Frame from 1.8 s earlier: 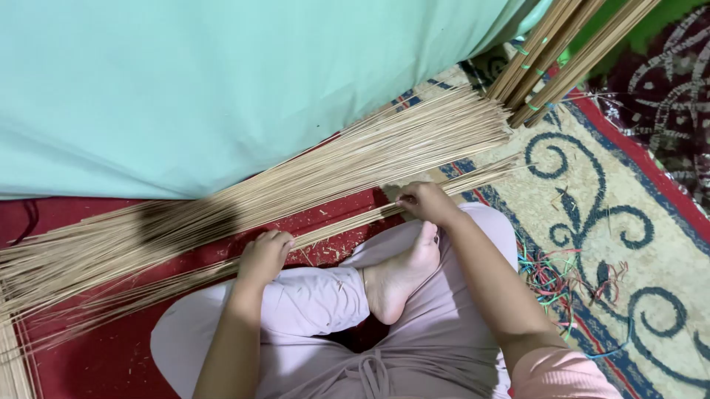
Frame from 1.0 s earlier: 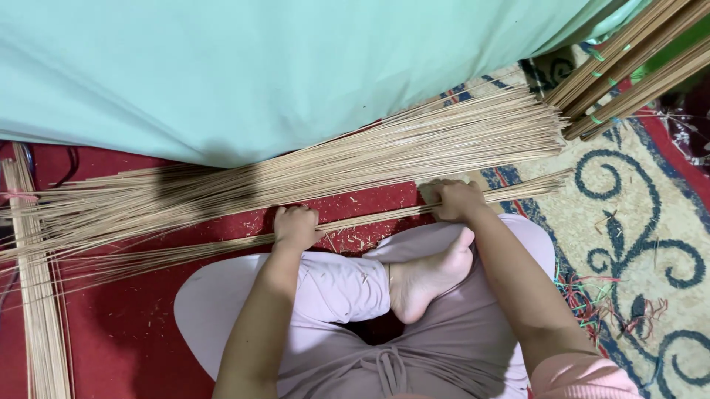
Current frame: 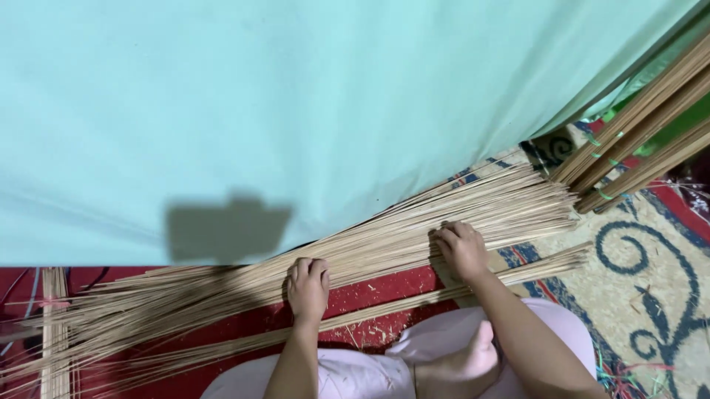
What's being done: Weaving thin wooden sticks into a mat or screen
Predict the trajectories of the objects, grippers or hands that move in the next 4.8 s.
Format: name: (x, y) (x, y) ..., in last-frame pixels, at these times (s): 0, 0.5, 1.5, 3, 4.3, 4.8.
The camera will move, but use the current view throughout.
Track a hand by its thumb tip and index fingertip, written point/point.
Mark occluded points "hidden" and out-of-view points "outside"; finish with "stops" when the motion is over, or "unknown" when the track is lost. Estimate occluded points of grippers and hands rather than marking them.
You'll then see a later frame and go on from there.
single thin wooden stick: hidden hidden (340, 330) (337, 310) (382, 320) (335, 350)
left hand: (327, 274)/(325, 268) (337, 269)/(336, 266) (285, 353)/(286, 350) (326, 319)/(320, 316) (378, 327)/(377, 321) (313, 366)/(308, 359)
right hand: (438, 241)/(437, 235) (430, 245)/(430, 236) (470, 312)/(469, 307) (449, 293)/(451, 286) (405, 320)/(398, 314) (467, 333)/(461, 324)

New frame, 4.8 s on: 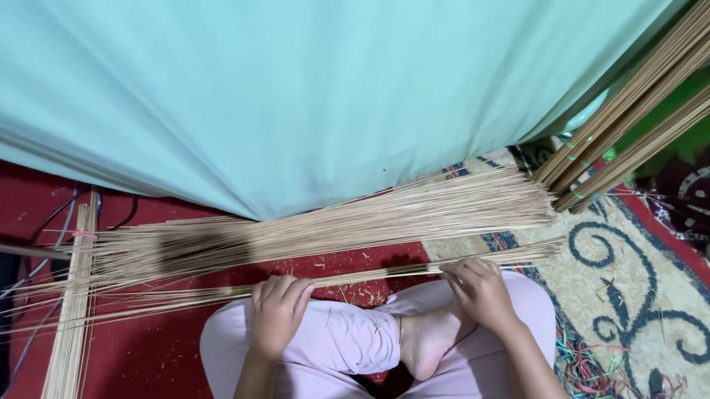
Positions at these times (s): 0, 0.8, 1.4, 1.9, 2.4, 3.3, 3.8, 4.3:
single thin wooden stick: (333, 279) (344, 279) (340, 270) (340, 265) (346, 269) (346, 280) (340, 276) (349, 274)
left hand: (313, 289)/(309, 284) (327, 283)/(327, 279) (318, 275)/(321, 280) (324, 270)/(323, 271) (333, 271)/(331, 272) (335, 284)/(331, 281) (330, 280)/(325, 277) (334, 278)/(329, 273)
right hand: (447, 278)/(442, 270) (437, 270)/(435, 262) (439, 257)/(437, 256) (440, 255)/(433, 255) (434, 262)/(426, 258) (429, 275)/(425, 269) (430, 277)/(428, 270) (422, 269)/(417, 261)

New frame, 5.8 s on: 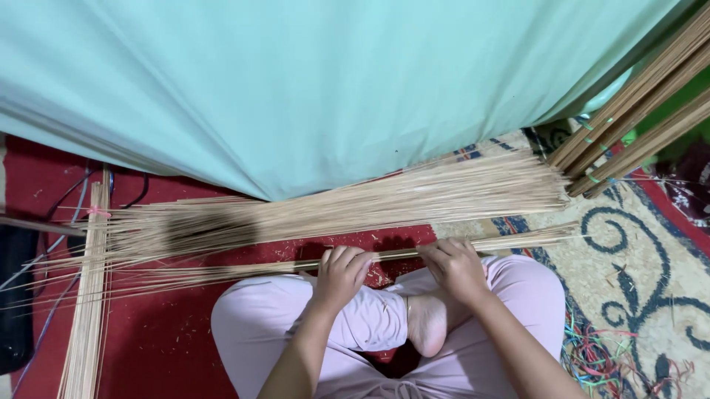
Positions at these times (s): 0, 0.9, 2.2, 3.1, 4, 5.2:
single thin wooden stick: (377, 256) (372, 257) (357, 236) (365, 235) (363, 246) (341, 273)
left hand: (370, 261)/(374, 256) (368, 257)/(368, 257) (344, 242)/(343, 237) (346, 238)/(340, 242) (358, 251)/(350, 246) (387, 275)/(390, 267)
right hand: (423, 255)/(419, 251) (397, 257)/(394, 253) (485, 227)/(486, 219) (491, 226)/(489, 223) (488, 238)/(487, 235) (440, 271)/(434, 266)

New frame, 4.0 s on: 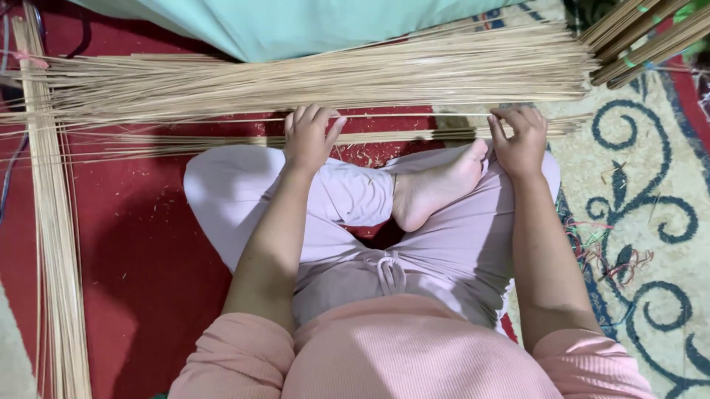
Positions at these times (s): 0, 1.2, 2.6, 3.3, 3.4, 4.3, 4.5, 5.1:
single thin wooden stick: (349, 116) (322, 135) (320, 173) (339, 173) (340, 175) (344, 179) (337, 189) (339, 170)
left hand: (344, 122)/(335, 117) (374, 138)/(378, 128) (396, 176)/(393, 169) (358, 178)/(359, 170) (360, 178)/(361, 174) (350, 180)/(338, 175) (399, 193)/(383, 185) (322, 170)/(324, 162)
right hand: (490, 116)/(490, 111) (433, 140)/(428, 133) (415, 180)/(414, 167) (438, 180)/(438, 173) (439, 182)/(438, 175) (462, 175)/(456, 180) (436, 189)/(433, 189) (451, 176)/(450, 175)

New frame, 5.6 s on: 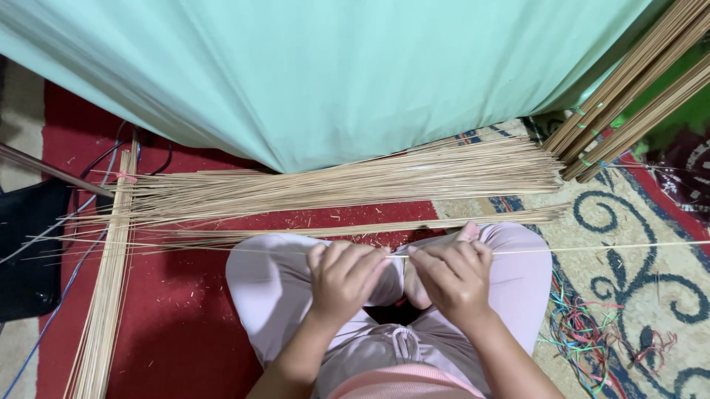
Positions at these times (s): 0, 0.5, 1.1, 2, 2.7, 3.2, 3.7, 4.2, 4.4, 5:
small bundle of thin sticks: (355, 231) (355, 231) (355, 231) (355, 231) (355, 231) (355, 231) (355, 231) (382, 233) (379, 233) (359, 231)
single thin wooden stick: (383, 256) (369, 226) (339, 230) (331, 233) (360, 214) (365, 226) (376, 226) hidden hidden hidden
left hand: (384, 261)/(386, 253) (299, 233)/(305, 229) (222, 235)/(217, 243) (302, 238)/(295, 241) (359, 215)/(357, 215) (356, 230)/(357, 229) (348, 231)/(348, 229) (353, 245)/(354, 230) (353, 243)/(352, 233) (368, 201)/(366, 194)
right hand: (416, 259)/(411, 255) (501, 225)/(502, 221) (576, 226)/(575, 218) (475, 230)/(470, 220) (438, 214)/(436, 212) (458, 218)/(460, 220) (485, 216)/(483, 222) (467, 229)/(463, 216) (460, 227)/(457, 223) (438, 198)/(437, 190)

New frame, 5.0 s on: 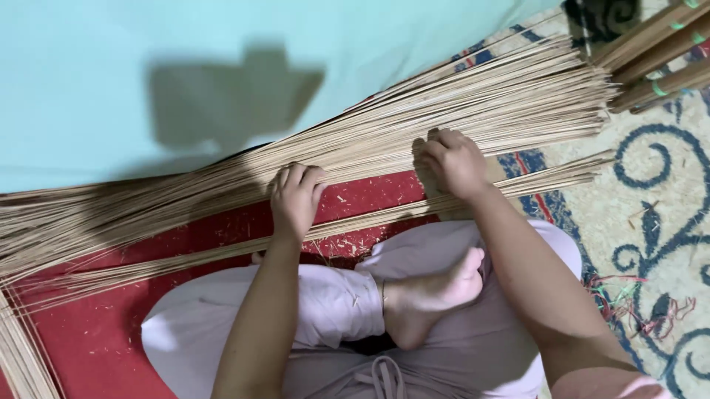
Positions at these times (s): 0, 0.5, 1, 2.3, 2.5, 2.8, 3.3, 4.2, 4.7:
single thin wooden stick: hidden hidden (314, 216) outside outside outside outside (248, 286) (268, 281)
left hand: (325, 185)/(321, 176) (323, 176)/(318, 176) (297, 219)/(289, 216) (311, 378)/(307, 362) (363, 393)/(359, 378) (355, 377)/(346, 371) (365, 385)/(347, 375) (299, 280)/(295, 274) (326, 278)/(333, 269)
right hand: (426, 161)/(423, 151) (422, 157)/(424, 150) (447, 185)/(444, 185) (479, 356)/(477, 356) (414, 385)/(411, 383) (424, 367)/(424, 361) (403, 363)/(403, 357) (462, 220)/(459, 216) (373, 272)/(365, 269)

